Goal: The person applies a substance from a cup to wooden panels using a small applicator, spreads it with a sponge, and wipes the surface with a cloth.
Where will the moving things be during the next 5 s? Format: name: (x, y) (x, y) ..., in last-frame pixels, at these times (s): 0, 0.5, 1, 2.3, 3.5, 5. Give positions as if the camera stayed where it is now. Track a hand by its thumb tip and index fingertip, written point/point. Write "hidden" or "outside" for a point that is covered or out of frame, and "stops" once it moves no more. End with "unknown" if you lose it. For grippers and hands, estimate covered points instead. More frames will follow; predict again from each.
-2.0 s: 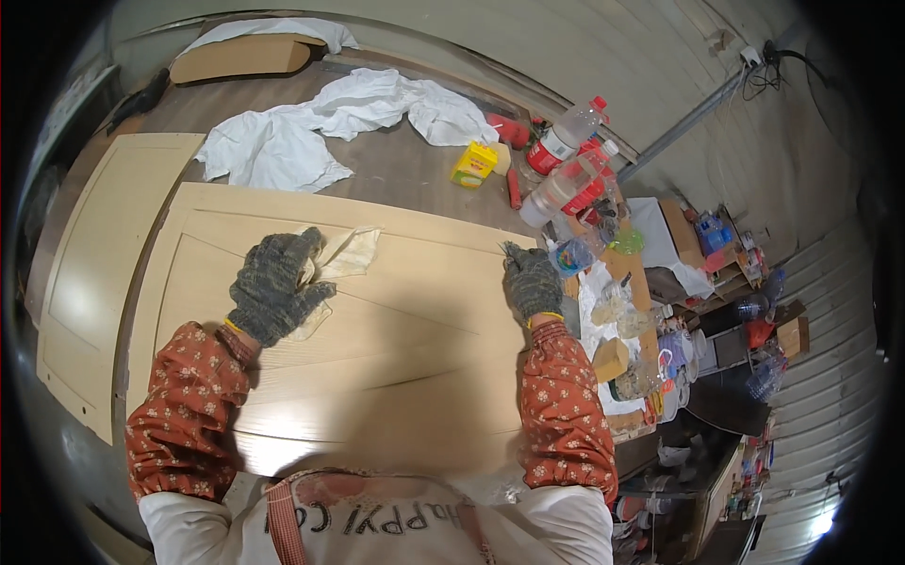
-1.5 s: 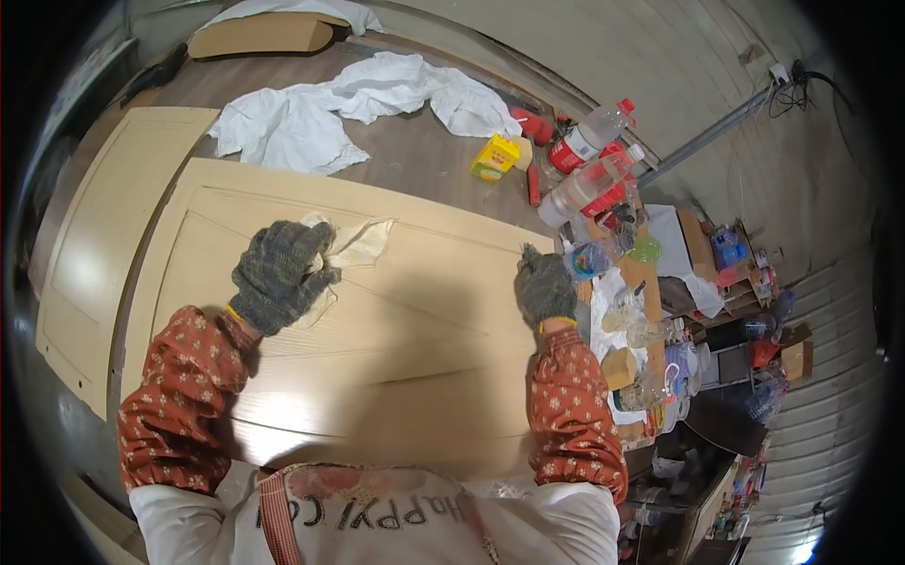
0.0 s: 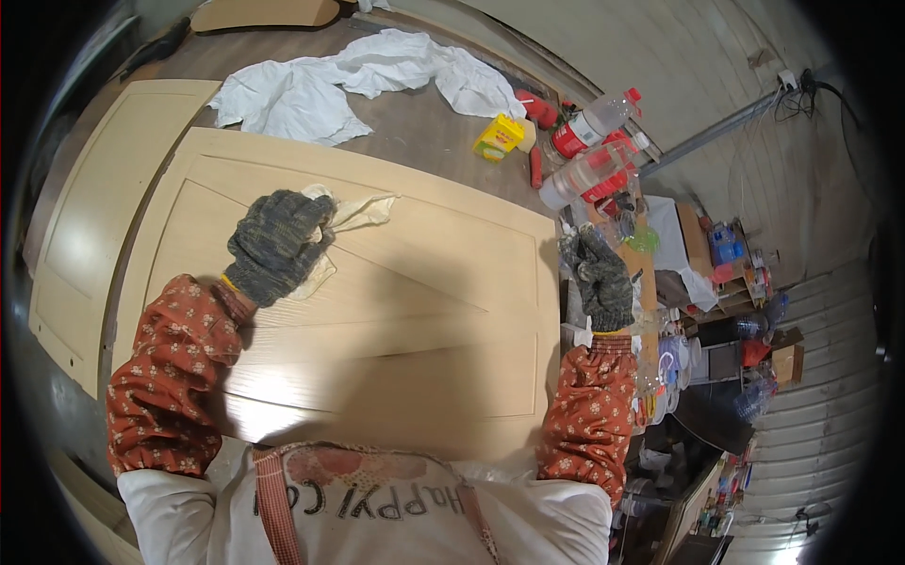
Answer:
cream wiping cloth: (341, 219) (345, 217) (343, 218) (343, 221) (139, 303) (110, 297)
small dark applicator blade: (567, 229) (565, 242) (544, 248) (524, 227) (334, 150) (279, 137)
left hand: (325, 232)/(331, 203) (327, 234)/(334, 202) (322, 234)/(329, 200) (323, 236)/(330, 204) (134, 321)/(124, 288) (103, 328)/(91, 289)
right hand: (588, 258)/(584, 234) (569, 257)/(573, 248) (552, 263)/(552, 255) (528, 244)/(529, 234) (342, 160)/(341, 150) (288, 151)/(287, 136)

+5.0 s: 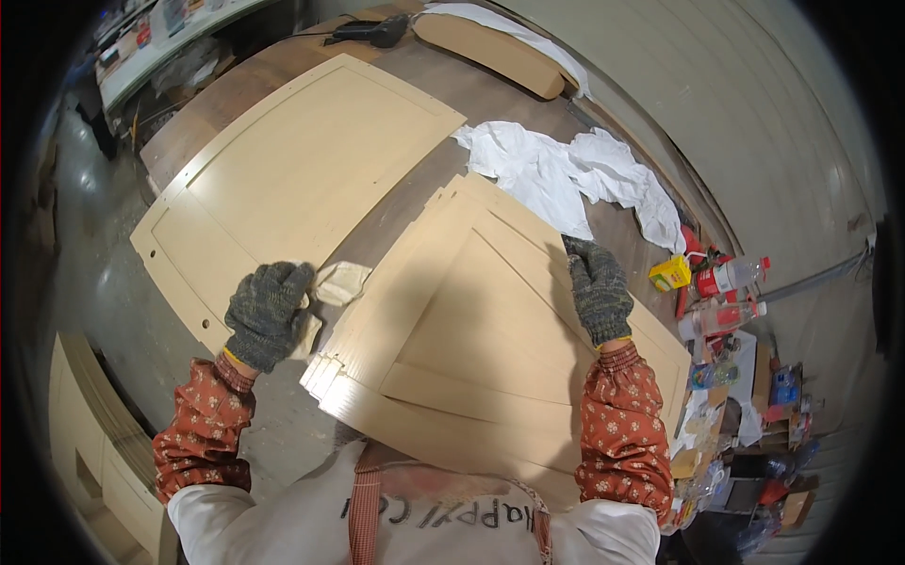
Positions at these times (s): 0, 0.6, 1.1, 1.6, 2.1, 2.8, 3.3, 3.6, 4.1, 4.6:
cream wiping cloth: (331, 288) (386, 114) (431, 153) (435, 156) (424, 144) (431, 142) stops
small dark applicator blade: (567, 240) (614, 295) (655, 390) (550, 217) (488, 155) (491, 147) (488, 146) (486, 146) (492, 156) (512, 167)
left hand: (302, 311)/(309, 271) (375, 109)/(379, 101) (418, 149)/(432, 138) (425, 163)/(421, 142) (415, 144)/(404, 123) (429, 148)/(414, 129) (433, 150)/(418, 130) (433, 151)/(420, 129) (431, 152)/(419, 133) (428, 146)/(413, 128)
right hand: (574, 258)/(572, 242) (615, 306)/(616, 298) (652, 401)/(660, 392) (552, 229)/(557, 225) (494, 160)/(501, 163) (492, 151)/(497, 151) (491, 150)/(495, 150) (490, 150)/(495, 151) (494, 157)/(498, 159) (513, 171)/(512, 167)

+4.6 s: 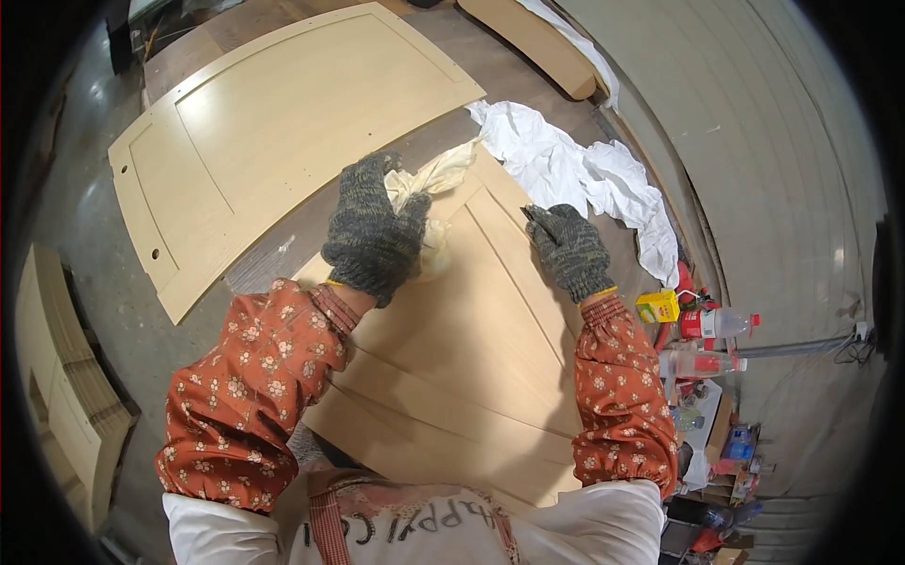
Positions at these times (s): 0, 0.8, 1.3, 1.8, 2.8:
small dark applicator blade: (527, 213) (483, 168) (480, 186) (477, 169) (495, 190)
left hand: (417, 200)/(393, 164) (399, 191)/(379, 151) (409, 194)/(397, 165) (413, 196)/(402, 169) (408, 195)/(396, 161)
right hand: (530, 222)/(526, 210) (490, 183)/(495, 178) (485, 199)/(492, 193) (482, 179)/(489, 177) (501, 204)/(500, 191)

